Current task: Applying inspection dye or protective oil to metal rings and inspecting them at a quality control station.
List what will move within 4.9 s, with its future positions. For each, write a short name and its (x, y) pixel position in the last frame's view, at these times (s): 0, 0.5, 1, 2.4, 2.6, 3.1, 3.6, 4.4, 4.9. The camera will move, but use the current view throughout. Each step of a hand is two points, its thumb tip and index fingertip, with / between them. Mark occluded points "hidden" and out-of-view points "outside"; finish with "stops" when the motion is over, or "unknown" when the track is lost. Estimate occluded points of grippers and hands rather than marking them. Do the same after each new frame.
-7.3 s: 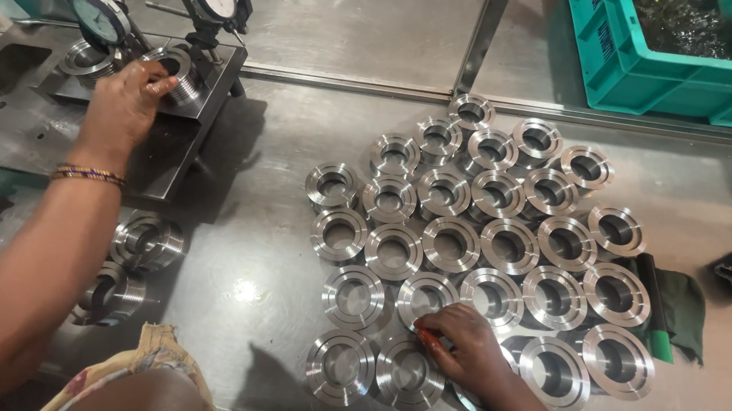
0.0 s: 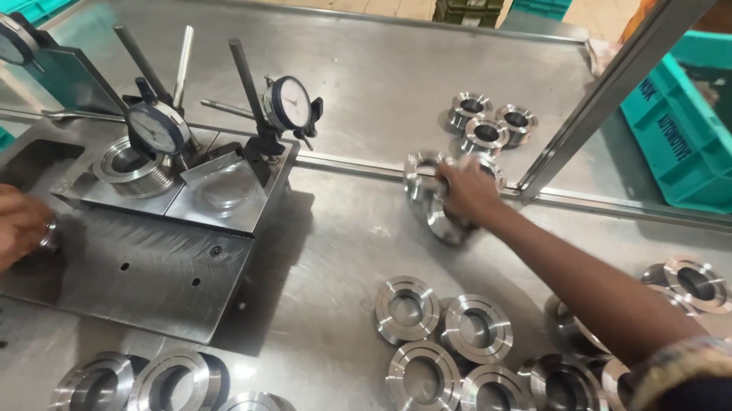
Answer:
bunch of steel rings: (451, 194) (503, 125) (527, 108) stops
bunch of steel rings: (448, 352) (448, 352) (448, 352) (405, 245) (409, 215) (438, 141) hidden hidden hidden
right hand: (446, 193)/(441, 177) (490, 124)/(498, 108) (449, 323)/(438, 271) (416, 267)/(384, 256) (417, 237)/(391, 223) (424, 150)/(419, 132) unknown

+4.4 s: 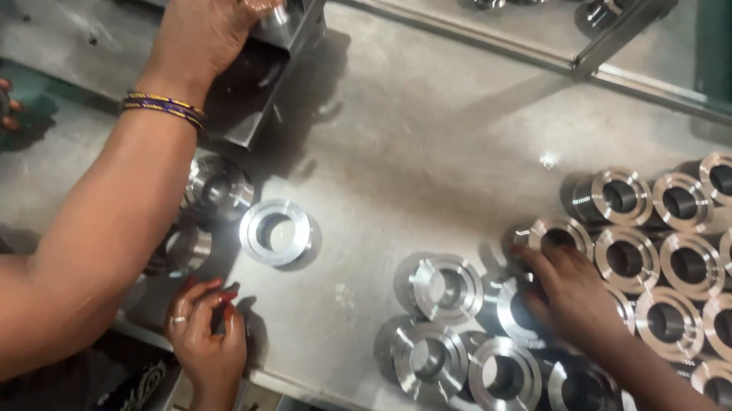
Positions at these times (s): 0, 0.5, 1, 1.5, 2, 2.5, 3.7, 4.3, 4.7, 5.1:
bunch of steel rings: (509, 303) (497, 313) (499, 304) (503, 318) (488, 274) (488, 121) (552, 24) outside outside outside
left hand: (230, 307)/(230, 297) (236, 317)/(240, 309) (235, 315)/(229, 301) (233, 318)/(243, 314) (233, 311)/(239, 305) (239, 308)/(245, 301) (257, 307)/(252, 308) unknown
right hand: (524, 294)/(517, 246) (502, 308)/(449, 290) (521, 329)/(473, 293) (511, 368)/(464, 299) (494, 308)/(457, 268) (483, 143)/(459, 124) (542, 27)/(538, 1) unknown

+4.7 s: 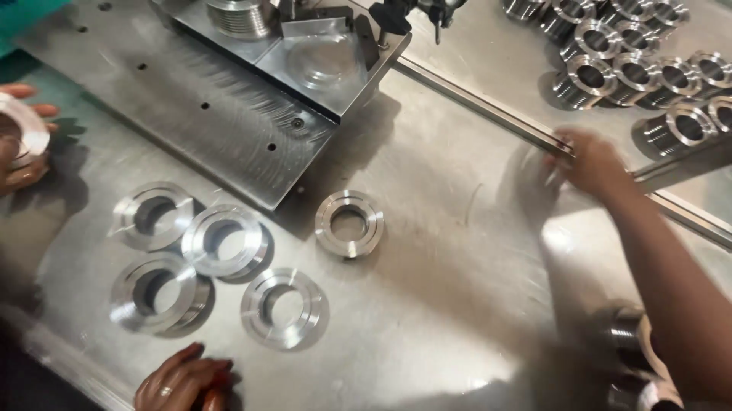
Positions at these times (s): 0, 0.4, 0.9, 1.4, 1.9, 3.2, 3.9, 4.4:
bunch of steel rings: outside outside outside outside outside outside outside (512, 278)
left hand: (222, 374)/(215, 378) (208, 383)/(213, 376) (255, 392)/(263, 385) (292, 390)/(301, 382) (305, 384)/(310, 382) (323, 381)/(329, 375) (242, 398)/(243, 390) (327, 96)/(363, 99)
right hand: (549, 165)/(561, 133) outside/(596, 380) outside outside outside outside outside/(492, 408) (503, 291)/(486, 259)

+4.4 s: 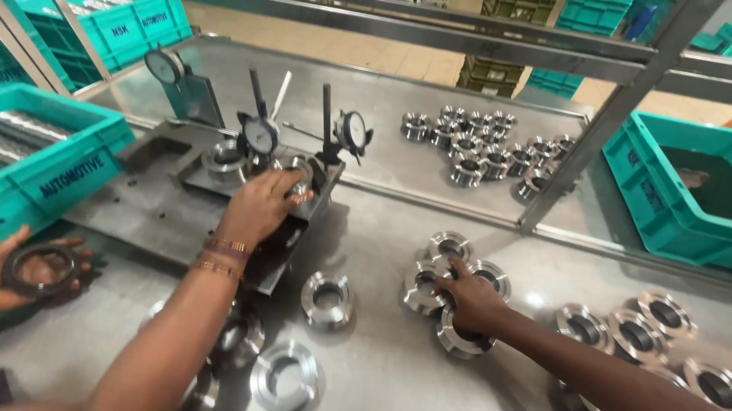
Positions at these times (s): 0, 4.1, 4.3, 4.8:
bunch of steel rings: (455, 291) (511, 186) stops
bunch of steel rings: (669, 348) (682, 354) (681, 343) (684, 352)
left hand: (290, 192)/(313, 189) outside outside (165, 390)/(168, 381)
right hand: (455, 306)/(436, 286) (645, 352)/(634, 318) (645, 342)/(641, 306) (653, 350)/(648, 320)

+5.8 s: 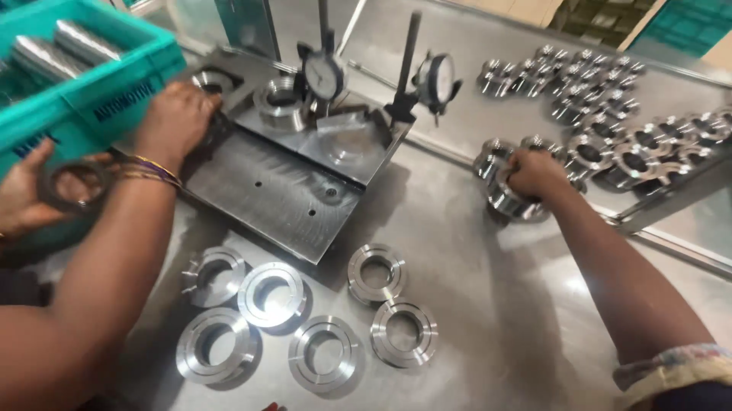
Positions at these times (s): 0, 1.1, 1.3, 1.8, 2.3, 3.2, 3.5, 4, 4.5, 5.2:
bunch of steel rings: (520, 177) hidden hidden (507, 112) (507, 112) (507, 112) (507, 112) (507, 112) (507, 112) hidden
bunch of steel rings: outside outside outside outside (661, 366) (694, 245) (682, 203) (698, 194) stops
right hand: (505, 178)/(511, 169) outside outside outside (652, 384)/(622, 351) (671, 244)/(674, 221) (662, 200)/(668, 186) (708, 273)/(725, 244) outside outside

